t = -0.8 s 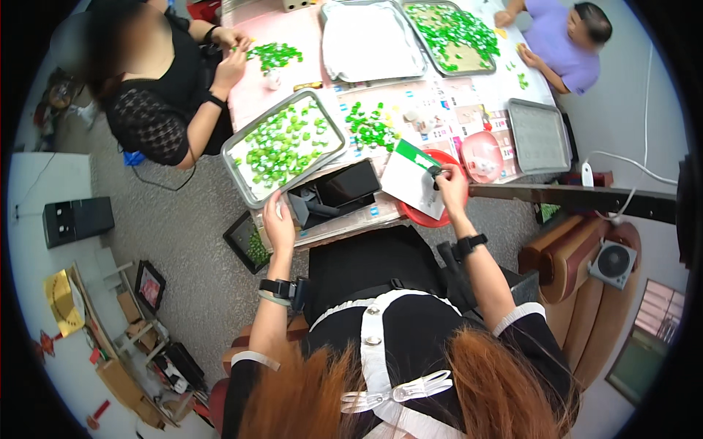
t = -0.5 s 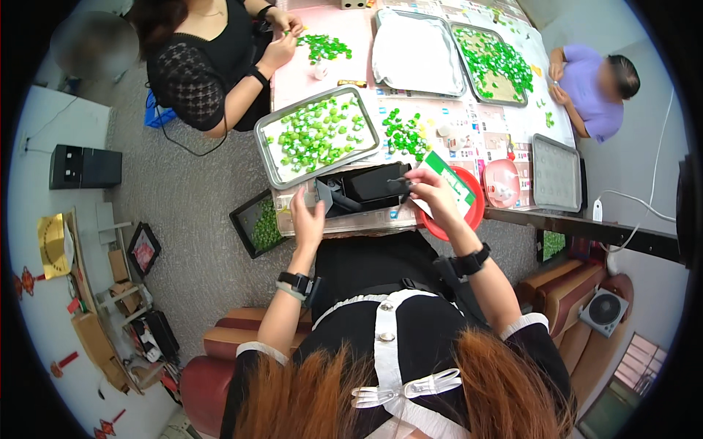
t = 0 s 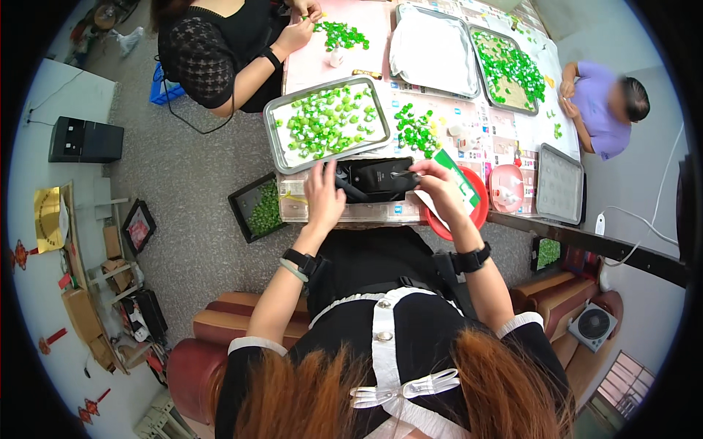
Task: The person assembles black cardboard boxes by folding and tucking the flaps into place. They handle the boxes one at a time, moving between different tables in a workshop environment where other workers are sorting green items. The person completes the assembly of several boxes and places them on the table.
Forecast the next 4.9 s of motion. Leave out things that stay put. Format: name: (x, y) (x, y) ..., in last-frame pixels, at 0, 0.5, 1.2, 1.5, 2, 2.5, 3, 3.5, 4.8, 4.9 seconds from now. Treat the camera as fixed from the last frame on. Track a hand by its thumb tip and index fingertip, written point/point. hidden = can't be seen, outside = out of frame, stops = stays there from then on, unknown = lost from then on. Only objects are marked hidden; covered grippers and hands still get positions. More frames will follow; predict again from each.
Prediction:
black open cardboard box: (371, 181) (371, 181) (371, 181) (371, 181) (371, 181) (371, 181) (371, 181) (364, 177) (448, 60) (447, 62)
black car key fob: (408, 179) (421, 201) (389, 190) hidden hidden hidden hidden hidden hidden hidden
black smartphone: (379, 175) (395, 171) (376, 172) (383, 171) (380, 173) (380, 173) (380, 173) (381, 173) (462, 56) (460, 59)
left hand: (338, 191)/(330, 158) (401, 190)/(413, 159) (382, 191)/(390, 148) (393, 190)/(401, 148) (322, 207)/(320, 195) (277, 298)/(272, 286) (256, 322)/(257, 317) (234, 320)/(235, 317) (263, 284)/(265, 283) (263, 284)/(266, 283)
right hand: (419, 177)/(412, 171) (436, 200)/(431, 189) (400, 188)/(396, 181) (410, 193)/(408, 178) (403, 228)/(398, 219) (299, 279)/(301, 274) (271, 235)/(273, 235) (365, 184)/(365, 184) (440, 76)/(443, 82) (439, 76)/(441, 83)

